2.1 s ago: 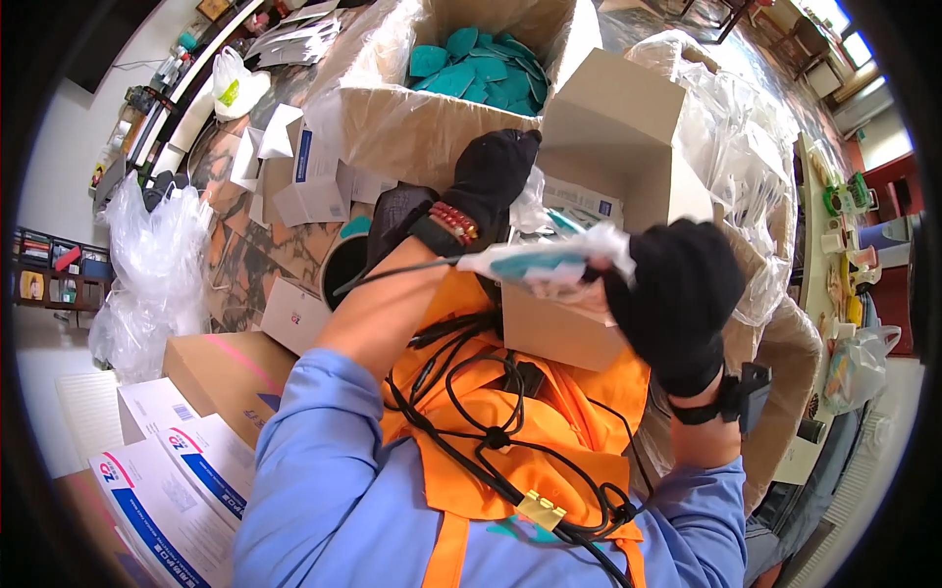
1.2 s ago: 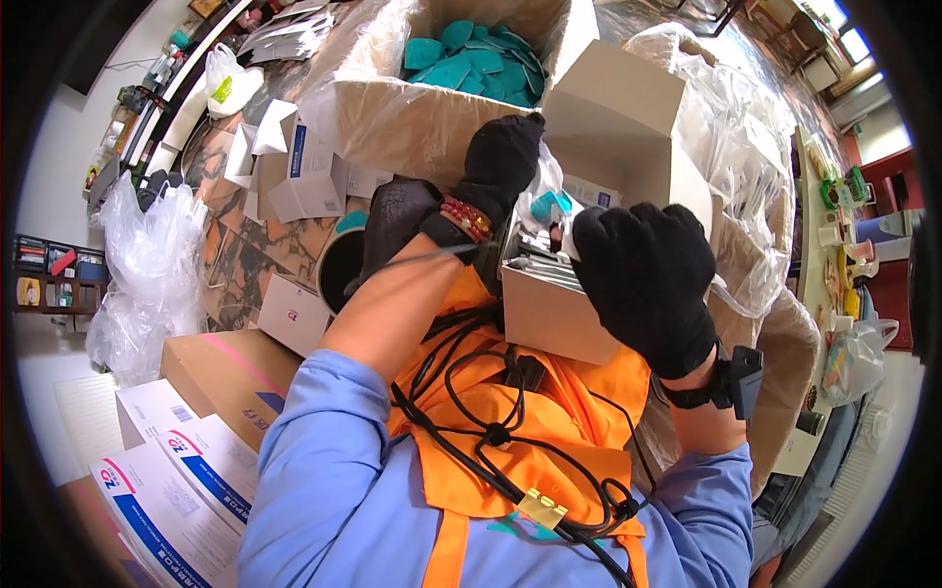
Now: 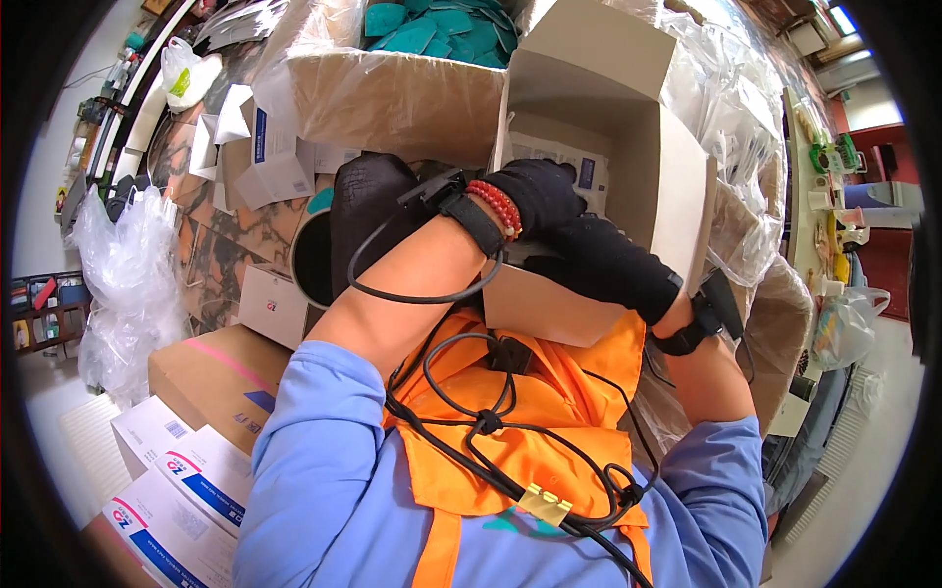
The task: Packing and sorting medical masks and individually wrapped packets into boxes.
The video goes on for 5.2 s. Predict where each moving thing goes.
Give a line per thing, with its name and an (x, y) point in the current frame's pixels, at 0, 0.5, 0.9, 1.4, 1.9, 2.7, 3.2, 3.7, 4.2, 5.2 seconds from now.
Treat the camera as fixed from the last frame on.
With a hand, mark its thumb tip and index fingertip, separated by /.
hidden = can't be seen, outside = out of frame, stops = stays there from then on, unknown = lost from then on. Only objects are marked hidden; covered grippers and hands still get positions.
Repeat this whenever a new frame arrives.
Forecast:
open white cardboard box: (586, 184) (586, 184) (586, 184) (586, 184) (594, 209) (607, 202) stops
wrapped teal mask packet: hidden hidden hidden hidden (585, 145) (595, 225) (571, 234) (541, 197) (636, 113) hidden
left hand: (570, 216)/(566, 194) (577, 242)/(555, 233) (575, 250)/(556, 241) (575, 250)/(561, 237) (540, 92)/(569, 91) (601, 162)/(593, 153) (582, 150)/(577, 154) (540, 139)/(552, 114) (478, 35)/(463, 19) (539, 115)/(533, 97)
right hand: (541, 260)/(531, 236) (555, 156)/(559, 133) (553, 190)/(563, 145) (559, 181)/(565, 157) (623, 183)/(603, 128) (597, 183)/(603, 153) (576, 177)/(571, 173) (560, 243)/(564, 229) (690, 113)/(704, 96) (553, 208)/(551, 197)

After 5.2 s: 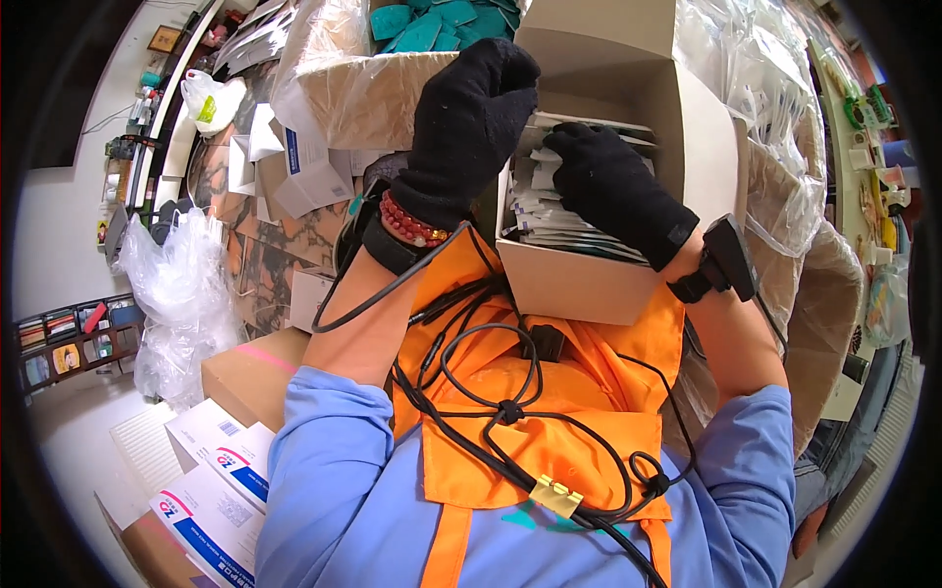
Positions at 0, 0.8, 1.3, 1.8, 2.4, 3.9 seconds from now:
open white cardboard box: (596, 176) (596, 176) (596, 176) (596, 176) (596, 176) (612, 159)
wrapped teal mask packet: hidden (553, 142) (569, 216) (541, 158) (550, 76) hidden
left hand: (533, 93)/(524, 75) (508, 93)/(520, 113) (566, 126)/(568, 131) (479, 77)/(482, 48) (426, 46)/(418, 34) (593, 145)/(601, 117)
right hand: (572, 188)/(569, 176) (611, 181)/(610, 150) (571, 164)/(576, 148) (616, 204)/(599, 176) (595, 82)/(581, 69) (676, 169)/(699, 148)

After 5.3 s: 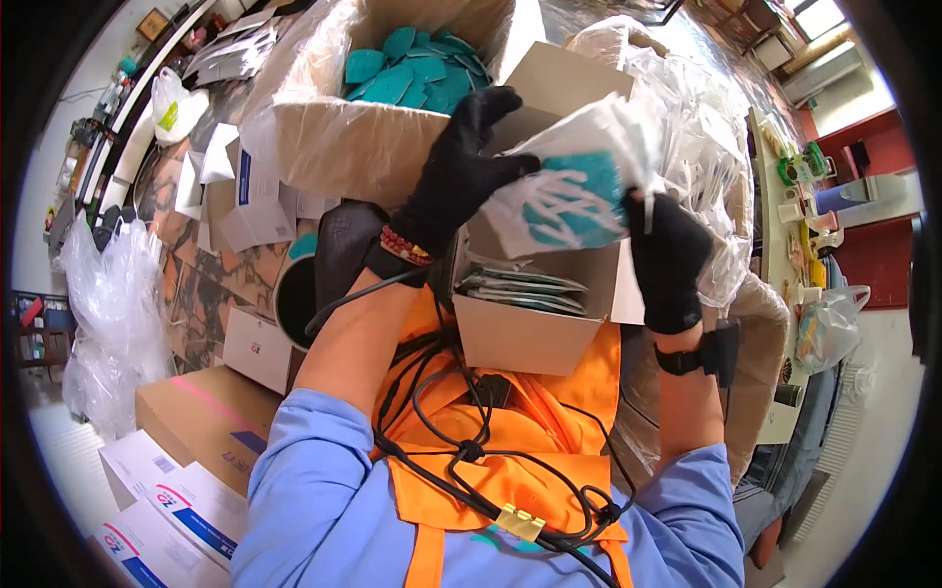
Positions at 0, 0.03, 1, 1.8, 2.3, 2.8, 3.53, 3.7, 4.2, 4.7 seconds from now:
bunch of plastic mask packets: (571, 184) (560, 194) (594, 182) (669, 201) (666, 207) (678, 206) (691, 225) (682, 222) (691, 225) (688, 217)
teal mask with white straps: hidden hidden hidden (547, 179) (549, 172) (531, 176) (505, 182) (505, 182) hidden hidden
teal mask with white straps: hidden hidden hidden hidden (614, 216) (581, 188) hidden hidden hidden hidden
left hand: (527, 161)/(509, 96) (520, 158)/(502, 101) (481, 169)/(478, 156) (522, 170)/(512, 146) (546, 182)/(536, 160) (556, 193)/(545, 181) (611, 208)/(595, 185) (600, 210)/(605, 197) (548, 149)/(537, 145) (602, 202)/(594, 190)
right hand: (625, 200)/(643, 217) (615, 205)/(635, 221) (668, 186)/(670, 215) (725, 230)/(704, 237) (719, 236)/(700, 242) (716, 244)/(700, 246) (687, 259)/(695, 237) (690, 260)/(698, 238) (687, 260)/(701, 242) (688, 259)/(694, 245)

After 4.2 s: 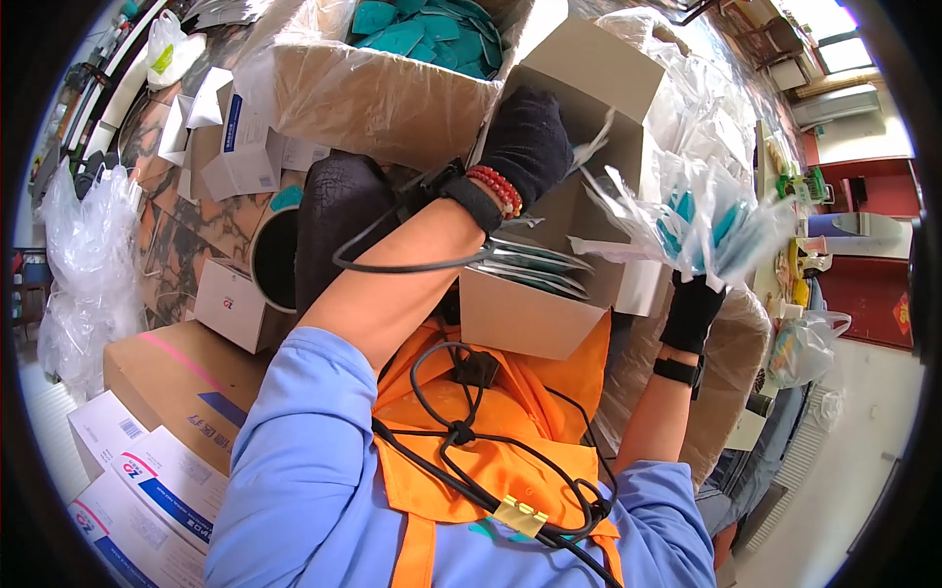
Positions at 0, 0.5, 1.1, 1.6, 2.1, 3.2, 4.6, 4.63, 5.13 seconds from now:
bunch of plastic mask packets: (695, 223) (693, 216) (704, 230) (701, 222) (652, 211) (705, 212) (680, 231) stops
teal mask with white straps: hidden hidden hidden hidden hidden (635, 166) (529, 164) stops
left hand: (565, 122)/(553, 117) (614, 185)/(607, 172) (634, 177)/(632, 157) (652, 213)/(643, 199) unknown
right hand: (687, 258)/(703, 242) (687, 257)/(695, 244) (686, 264)/(707, 245) (660, 257)/(686, 233) (711, 248)/(690, 237) (677, 265)/(688, 254) (691, 266)/(689, 245) (689, 265)/(688, 245) (674, 268)/(680, 249)

